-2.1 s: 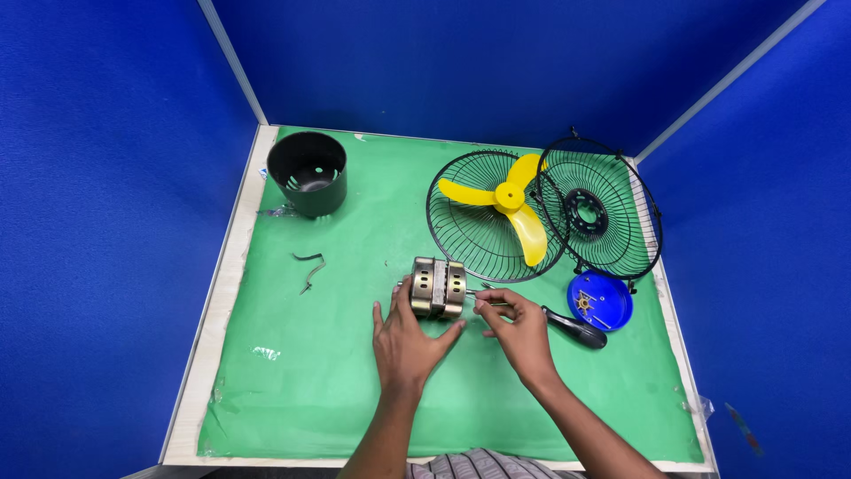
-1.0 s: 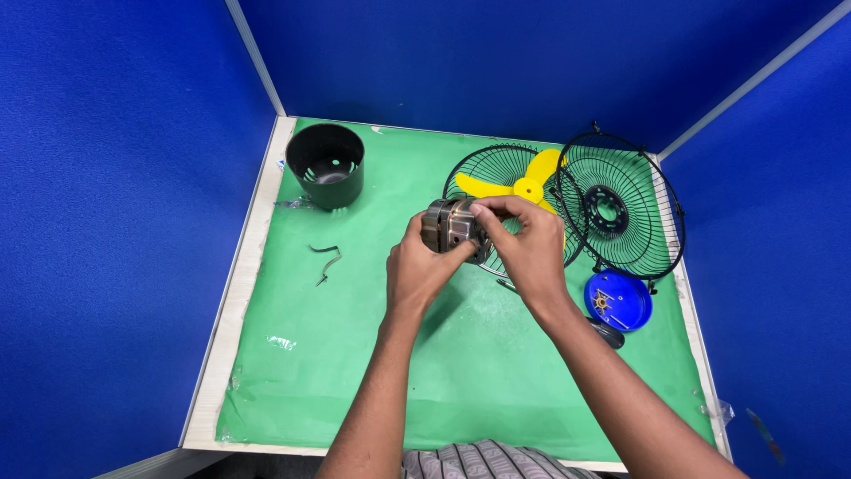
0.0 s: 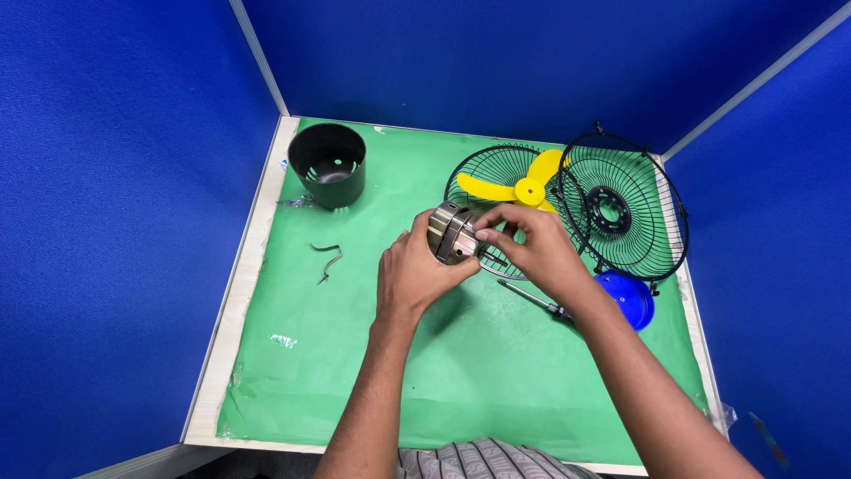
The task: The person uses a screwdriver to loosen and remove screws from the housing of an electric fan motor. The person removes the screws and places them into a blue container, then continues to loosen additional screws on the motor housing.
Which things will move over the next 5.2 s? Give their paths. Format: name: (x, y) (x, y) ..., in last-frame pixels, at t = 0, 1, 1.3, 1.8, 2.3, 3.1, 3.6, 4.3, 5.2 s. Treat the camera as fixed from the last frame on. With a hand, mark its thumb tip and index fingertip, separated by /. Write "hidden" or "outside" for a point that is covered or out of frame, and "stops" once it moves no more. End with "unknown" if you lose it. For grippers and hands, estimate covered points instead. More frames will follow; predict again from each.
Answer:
metal fan motor: (453, 234) (442, 258) (440, 256) (440, 257) (444, 259) stops
left hand: (472, 263)/(437, 215) (465, 283)/(416, 238) (449, 283)/(416, 224) (426, 286)/(428, 223) (455, 279)/(435, 225) (452, 268)/(439, 227) stops
right hand: (480, 238)/(480, 228) (449, 274)/(450, 262) (447, 285)/(440, 264) (437, 293)/(436, 265) (454, 288)/(458, 239) (637, 265)/(642, 262) (628, 295)/(641, 298) (617, 304)/(623, 298) (621, 304)/(627, 303)

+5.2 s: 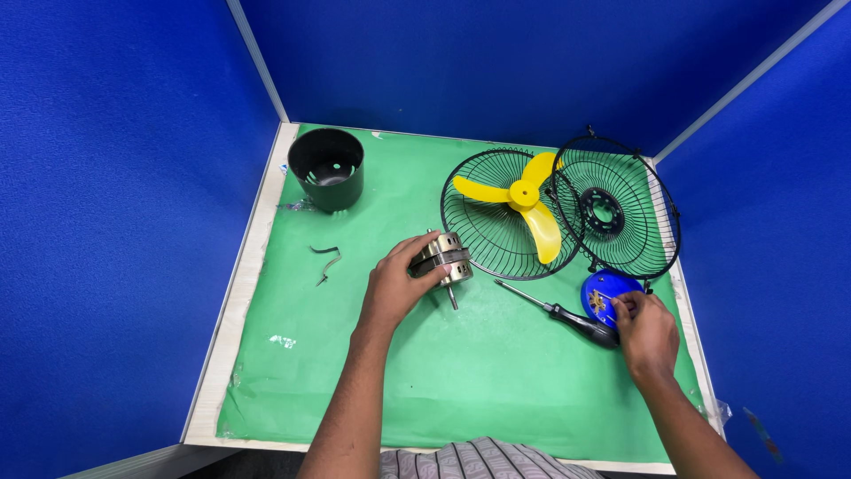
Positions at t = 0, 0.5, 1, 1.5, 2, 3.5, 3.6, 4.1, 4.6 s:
metal fan motor: (444, 259) (447, 265) (439, 266) (439, 268) (439, 264) (432, 262) stops
small metal nut: (614, 301) (533, 239) (441, 246) (440, 249) (441, 247) hidden hidden hidden hidden
left hand: (449, 272)/(437, 232) (454, 278)/(437, 240) (454, 277)/(426, 246) (454, 276)/(431, 250) (454, 271)/(436, 244) (435, 270)/(410, 255) (427, 272)/(400, 265) (429, 286)/(405, 274) (433, 277)/(407, 273)
right hand: (616, 303)/(622, 302) (537, 245)/(540, 240) (450, 253)/(452, 246) (446, 252)/(445, 246) (447, 251)/(448, 243) (497, 307)/(503, 294) (494, 327)/(505, 304) (505, 329)/(516, 293) (528, 302)/(526, 290)

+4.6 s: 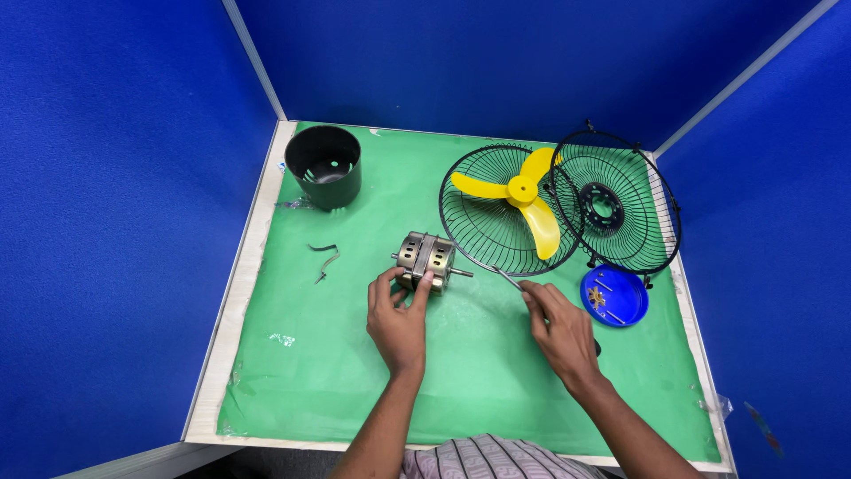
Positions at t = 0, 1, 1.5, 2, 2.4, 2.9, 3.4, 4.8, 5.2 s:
black-handled screwdriver: (547, 310) (499, 292) (499, 295) (500, 296) (500, 299) (498, 295) (502, 297) (506, 295) (506, 289)
right hand: (525, 298)/(523, 286) (482, 298)/(476, 285) (483, 301)/(475, 287) (482, 299)/(473, 283) (480, 302)/(479, 290) (477, 300)/(475, 289) (490, 307)/(482, 290) (501, 312)/(502, 295) (517, 304)/(508, 277)

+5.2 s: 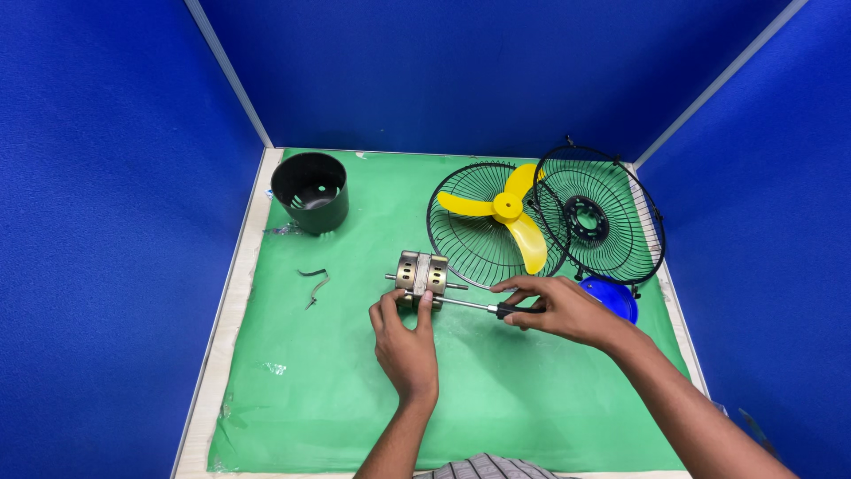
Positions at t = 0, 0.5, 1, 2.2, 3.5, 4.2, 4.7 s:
left hand: (429, 294)/(404, 296) (417, 296)/(404, 295) (407, 294)/(401, 294) (404, 296)/(399, 301) (406, 299)/(394, 283) stops
right hand: (511, 325)/(501, 297) (515, 321)/(517, 309) (510, 325)/(511, 305) (503, 322)/(509, 296) (502, 320)/(512, 295) stops

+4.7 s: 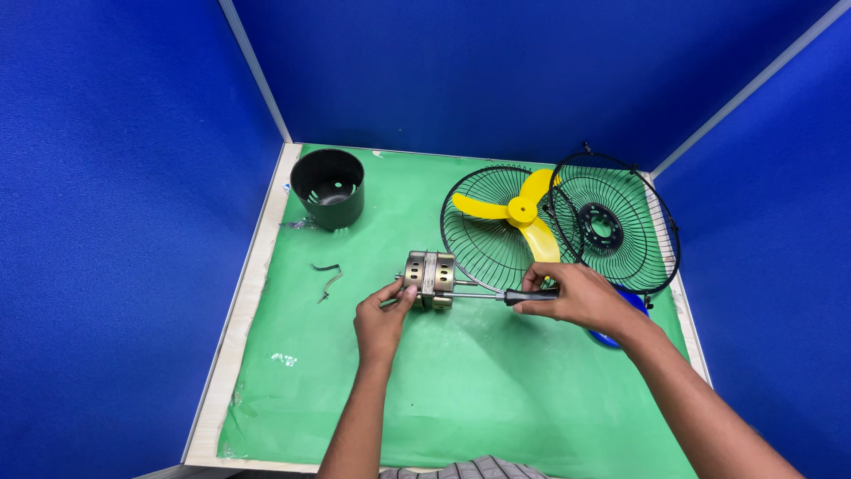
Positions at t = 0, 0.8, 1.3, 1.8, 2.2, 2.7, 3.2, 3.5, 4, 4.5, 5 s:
right hand: (515, 311)/(531, 296) (518, 304)/(525, 290) (518, 303)/(525, 286) (514, 306)/(521, 279) (514, 302)/(524, 294) (516, 322)/(525, 305) (516, 320)/(525, 298) (518, 307)/(526, 305) (517, 307)/(524, 303) (518, 317)/(525, 298) (521, 309)/(529, 289)

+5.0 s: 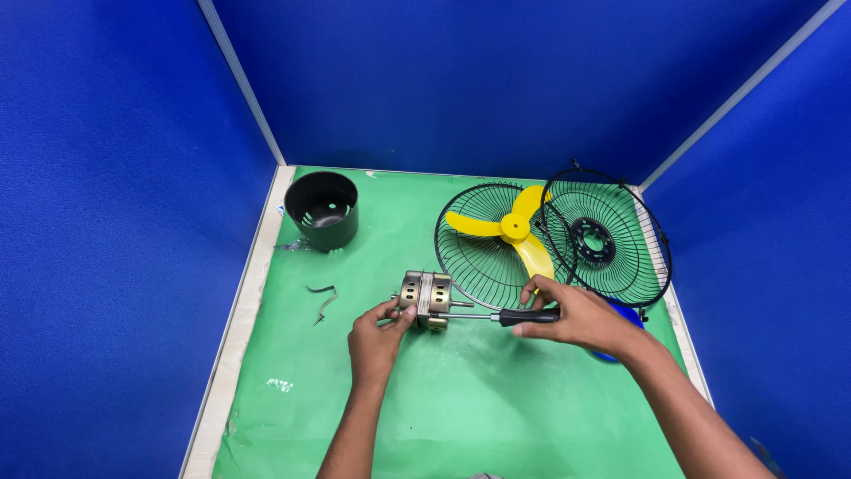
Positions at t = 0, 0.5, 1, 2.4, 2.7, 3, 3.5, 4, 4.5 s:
right hand: (518, 328)/(525, 308) (518, 328)/(524, 310) (518, 331)/(526, 317) (516, 328)/(523, 320) (516, 325)/(525, 325) (513, 337)/(521, 317) (511, 333)/(517, 311) (512, 329)/(517, 336) (512, 340)/(515, 330)

